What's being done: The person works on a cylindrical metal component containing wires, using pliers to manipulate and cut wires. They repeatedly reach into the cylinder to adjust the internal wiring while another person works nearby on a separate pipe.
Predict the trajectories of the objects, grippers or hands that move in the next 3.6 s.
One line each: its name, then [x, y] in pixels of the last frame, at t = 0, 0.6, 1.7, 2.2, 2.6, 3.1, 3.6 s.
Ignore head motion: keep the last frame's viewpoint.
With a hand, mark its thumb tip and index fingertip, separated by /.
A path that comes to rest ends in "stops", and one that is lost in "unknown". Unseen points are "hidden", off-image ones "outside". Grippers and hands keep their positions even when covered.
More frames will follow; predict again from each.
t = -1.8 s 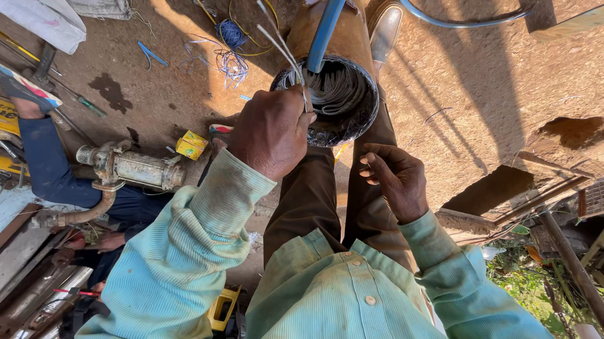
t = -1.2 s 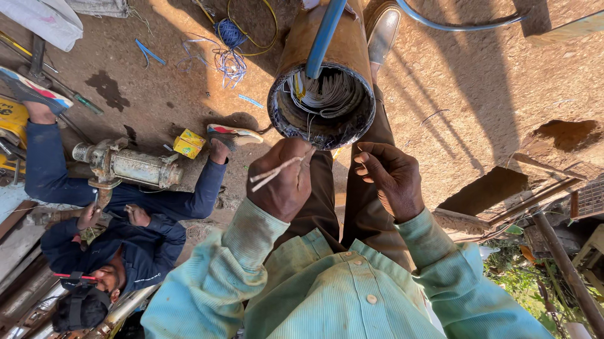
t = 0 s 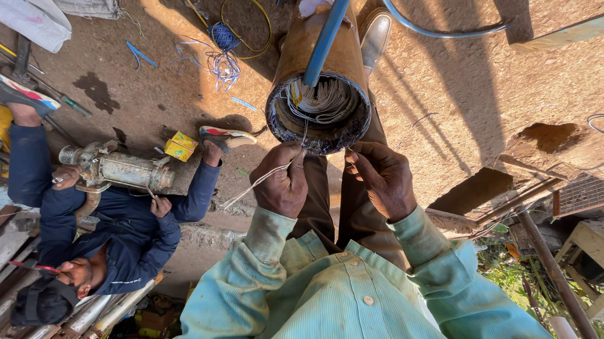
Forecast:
rusty cylindrical motor casing with windings: [319, 77] [319, 77] [319, 77] [329, 55] [336, 54] [334, 43] [326, 48]
folded white wire: [268, 175] [257, 139] [284, 161] [305, 147] [311, 130] [361, 165] hidden
left hand: [304, 150]/[297, 149] [298, 141]/[290, 141] [309, 146]/[305, 142] [321, 134]/[317, 131] [325, 133]/[326, 131] [347, 153]/[348, 136] [318, 170]/[339, 145]
right hand: [354, 156]/[349, 152] [354, 155]/[350, 154] [352, 151]/[353, 147] [328, 111]/[325, 94] [335, 111]/[327, 95] [324, 88]/[326, 73] [316, 101]/[304, 84]

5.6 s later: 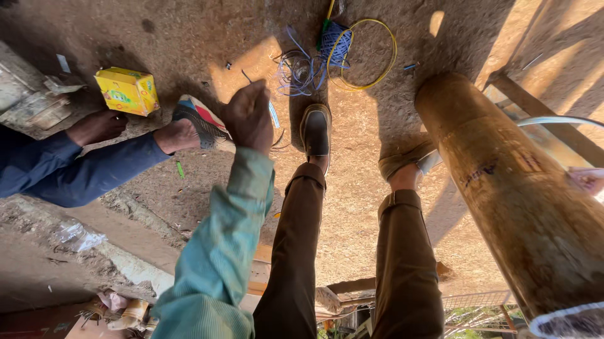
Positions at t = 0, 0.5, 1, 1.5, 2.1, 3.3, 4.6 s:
piece of thin blue string: [247, 77] outside outside outside outside outside outside
left hand: [269, 80]/[264, 68] outside outside outside outside outside outside

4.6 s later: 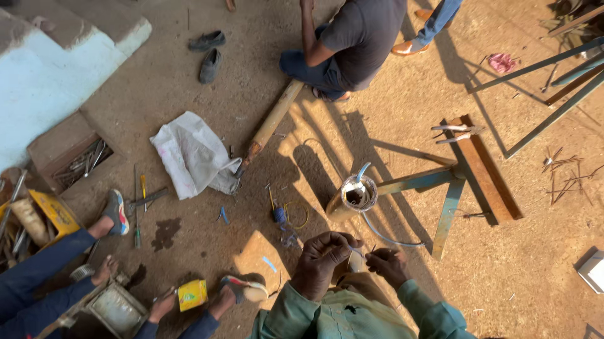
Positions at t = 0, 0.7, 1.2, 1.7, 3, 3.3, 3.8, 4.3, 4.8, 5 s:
rusty cylindrical motor casing with windings: [351, 198] [351, 198] [351, 198] [351, 198] [351, 198] [351, 198] [351, 198] [351, 198] [353, 208] [351, 213]
piece of thin blue string: [359, 252] [400, 241] [403, 234] [378, 228] [410, 208] [404, 216] [367, 241] [350, 212] [325, 201] [322, 203]
left hand: [346, 248]/[351, 248] [398, 242]/[395, 240] [401, 235]/[395, 237] [374, 226]/[369, 227] [405, 209]/[400, 210] [397, 219]/[392, 216] [361, 236]/[360, 235] [348, 216]/[345, 216] [342, 223]/[340, 224] [337, 227]/[335, 226]
right hand: [362, 250]/[362, 255] [407, 246]/[401, 236] [406, 235]/[404, 237] [382, 234]/[381, 229] [418, 213]/[417, 207] [416, 220]/[416, 212] [386, 248]/[385, 243] [379, 251]/[377, 251] [349, 248]/[342, 251] [347, 249]/[340, 251]

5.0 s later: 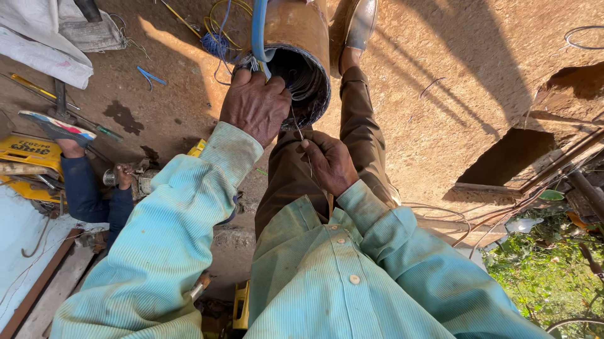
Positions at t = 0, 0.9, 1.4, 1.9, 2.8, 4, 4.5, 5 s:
folded white wire: [302, 137] [306, 141] [304, 137] [301, 136] [314, 134] [335, 177] [339, 172] outside
piece of thin blue string: [226, 68] [220, 76] [214, 89] [291, 100] [277, 128] [313, 109] [318, 114] [302, 92]
left hand: [276, 105]/[272, 103] [283, 99]/[282, 93] [279, 97]/[278, 104] [274, 101]/[273, 103] [274, 145]/[278, 148] [287, 103]/[286, 101] [288, 100]/[288, 99] [282, 99]/[283, 90]
right hand: [305, 143]/[298, 139] [312, 152]/[299, 152] [311, 153]/[298, 152] [311, 161]/[299, 162] [330, 160]/[320, 158] [360, 228]/[349, 220] [371, 232]/[364, 224] [583, 174]/[578, 160]

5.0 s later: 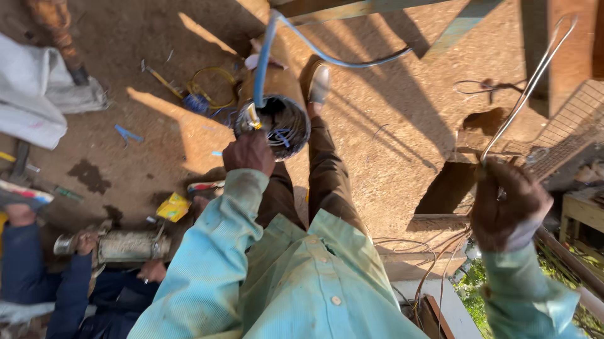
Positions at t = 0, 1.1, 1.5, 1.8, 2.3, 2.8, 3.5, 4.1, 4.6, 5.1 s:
piece of thin blue string: [279, 138] [280, 139] [284, 140] [285, 136] [289, 141] [298, 151] [292, 144] [299, 137] [297, 136] [285, 135]
left hand: [263, 144]/[263, 137] [269, 140]/[266, 140] [275, 147]/[278, 151] [279, 151]/[284, 154] [271, 150]/[276, 137] [282, 141]/[278, 141] [288, 126]/[289, 129] [296, 131]/[300, 131] [298, 128]/[301, 130] [278, 144]/[283, 140]
right hand: [484, 176]/[479, 167] [287, 148]/[292, 147] [287, 147]/[287, 144] [282, 146]/[285, 145] [289, 147]/[288, 146] [300, 160]/[299, 158] [300, 160]/[299, 154] [302, 139]/[300, 130] [299, 138]/[296, 127] [301, 140]/[297, 127]

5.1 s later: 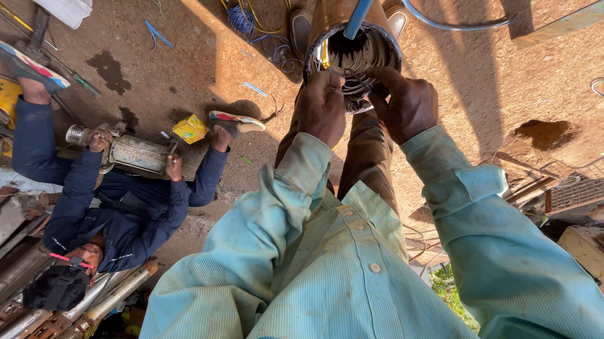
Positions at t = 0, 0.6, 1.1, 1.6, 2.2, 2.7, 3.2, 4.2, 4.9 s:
rusty cylindrical motor casing with windings: [351, 49] [349, 47] [345, 47] [349, 42] [349, 42] [364, 37] [374, 33] [383, 32] [360, 25]
piece of thin blue string: [351, 83] [334, 102] [348, 110] [354, 119] [355, 99] [366, 105] [371, 98] hidden hidden
left hand: [339, 92]/[347, 88] [327, 128]/[332, 118] [341, 134]/[351, 141] [346, 171]/[352, 176] [365, 123]/[365, 126] [374, 123]/[374, 121] [377, 124]/[377, 126] [401, 118]/[400, 118] [341, 76]/[361, 88]
right hand: [369, 94]/[370, 76] [367, 107]/[374, 84] [390, 80]/[374, 90] [380, 125]/[367, 133] [369, 99]/[354, 82] [382, 72]/[378, 69] [385, 74]/[374, 72] [399, 69]/[398, 62] [374, 60]/[373, 42]

